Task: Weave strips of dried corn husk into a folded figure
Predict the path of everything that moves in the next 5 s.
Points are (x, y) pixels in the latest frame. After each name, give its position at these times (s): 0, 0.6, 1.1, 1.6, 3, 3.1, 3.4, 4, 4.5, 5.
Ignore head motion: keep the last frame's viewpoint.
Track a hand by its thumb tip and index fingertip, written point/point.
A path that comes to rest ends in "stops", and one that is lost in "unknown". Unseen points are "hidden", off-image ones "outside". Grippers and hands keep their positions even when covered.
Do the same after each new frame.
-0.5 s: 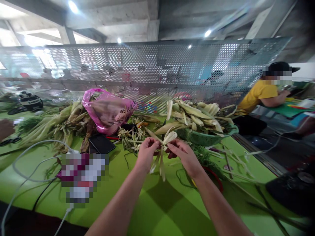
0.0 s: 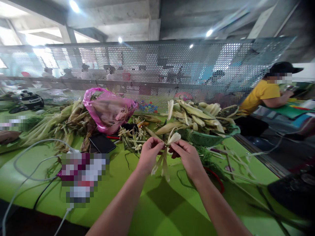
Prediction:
bundle of pale corn husk strips: (165, 149) (166, 149) (164, 151) (167, 155) stops
left hand: (164, 143)/(161, 144) (164, 142)/(162, 144) (165, 145)/(160, 145) (170, 149)/(165, 149) (166, 148)/(163, 147) (165, 149)/(162, 148) (165, 150)/(163, 148) (165, 150)/(162, 148) (163, 151)/(165, 148) (161, 148)/(166, 146)
right hand: (170, 143)/(169, 147) (173, 145)/(172, 148) (171, 147)/(171, 149) (169, 147)/(168, 147) (170, 150)/(168, 151) (169, 150)/(167, 150) (169, 148)/(167, 148) stops

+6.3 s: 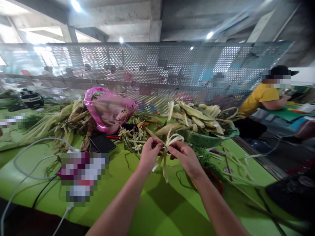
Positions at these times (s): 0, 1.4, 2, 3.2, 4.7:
bundle of pale corn husk strips: (165, 150) (165, 150) (156, 169) (142, 164) (165, 180)
left hand: (163, 143)/(161, 145) (163, 142)/(159, 144) (162, 160)/(151, 159) (142, 163)/(140, 162) (167, 177)/(164, 173)
right hand: (168, 147)/(167, 149) (168, 145)/(169, 150) (169, 162)/(167, 163) (161, 176)/(163, 172) (169, 171)/(170, 168)

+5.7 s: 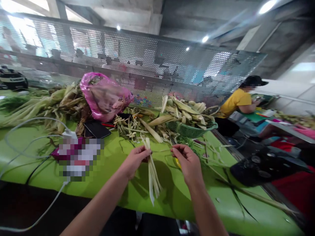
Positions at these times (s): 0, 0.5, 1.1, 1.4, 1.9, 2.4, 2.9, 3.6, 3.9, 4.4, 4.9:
bundle of pale corn husk strips: (151, 164) (149, 162) (148, 159) (149, 158) (154, 157) (151, 156) (153, 157) (153, 154) (156, 149) (155, 140) (154, 122)
scissors with red and yellow handles: (179, 161) (183, 155) (206, 159) (192, 161) (178, 164) (170, 165) (169, 167) (184, 155) (192, 155) stops
left hand: (154, 151)/(153, 152) (148, 145)/(148, 147) (146, 144)/(146, 147) (147, 142)/(147, 145) (151, 141)/(151, 146) (149, 141)/(149, 145) (151, 143)/(151, 146) (147, 141)/(148, 145) (149, 142)/(147, 143) (148, 138)/(150, 132) (153, 129)/(152, 134)
right hand: (174, 149)/(173, 148) (187, 160)/(186, 152) (203, 161)/(201, 156) (193, 166)/(187, 156) (182, 180)/(174, 162) (169, 176)/(165, 161) (168, 175)/(164, 165) (185, 161)/(184, 154) (176, 151)/(170, 142) (168, 140)/(163, 142) (166, 121)/(167, 120)

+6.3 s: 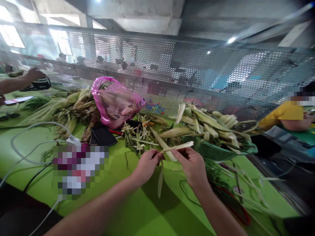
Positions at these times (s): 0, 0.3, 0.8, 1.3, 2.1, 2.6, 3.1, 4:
bundle of pale corn husk strips: (165, 153) (166, 155) (166, 157) (167, 160) (167, 157) (168, 157) (170, 163) (159, 152)
left hand: (162, 154)/(162, 160) (165, 156)/(165, 162) (166, 159)/(165, 165) (171, 164)/(170, 166) (168, 156)/(167, 161) (169, 158)/(168, 165) (175, 169)/(174, 167) (159, 149)/(161, 161)
right hand: (171, 150)/(173, 152) (176, 148)/(174, 147) (182, 147)/(182, 147) (164, 155)/(167, 154) (167, 153)/(167, 152) (169, 153)/(171, 153) (165, 155)/(165, 155) (167, 153)/(164, 153)

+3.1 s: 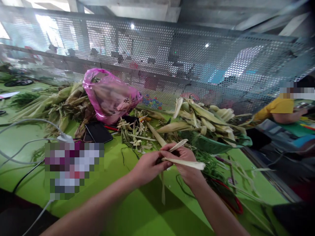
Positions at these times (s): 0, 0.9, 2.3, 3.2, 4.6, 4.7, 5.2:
bundle of pale corn husk strips: (167, 158) (156, 147) (165, 155) (161, 149) (161, 153) (160, 155) (165, 148)
left hand: (172, 164)/(171, 162) (156, 144)/(158, 156) (168, 157)/(169, 162) (168, 153)/(165, 152) (164, 154)/(161, 159) (164, 155)/(161, 159) (166, 153)/(165, 157)
right hand: (162, 151)/(162, 150) (163, 149)/(160, 148) (165, 147)/(164, 149) (165, 149)/(159, 144) (164, 152)/(163, 153) (161, 155)/(159, 155) (172, 145)/(172, 144)

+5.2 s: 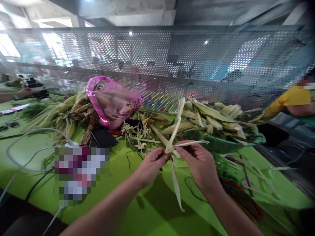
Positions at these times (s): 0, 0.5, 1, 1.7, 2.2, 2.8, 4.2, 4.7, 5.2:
bundle of pale corn husk strips: (170, 150) (171, 150) (173, 154) (166, 150) (156, 146) (163, 156) (159, 151) (160, 153) (164, 150)
left hand: (172, 155)/(171, 159) (173, 156)/(171, 159) (178, 160)/(176, 157) (168, 154)/(165, 153) (160, 143)/(156, 146) (165, 152)/(162, 153) (159, 146)/(156, 149) (161, 147)/(159, 149) (163, 150)/(162, 150)
right hand: (177, 147)/(177, 146) (175, 147)/(175, 149) (170, 151)/(171, 154) (175, 148)/(175, 142) (166, 156)/(163, 157) (167, 160)/(162, 158) (171, 160)/(158, 154) (168, 160)/(159, 157) (166, 154)/(166, 157)

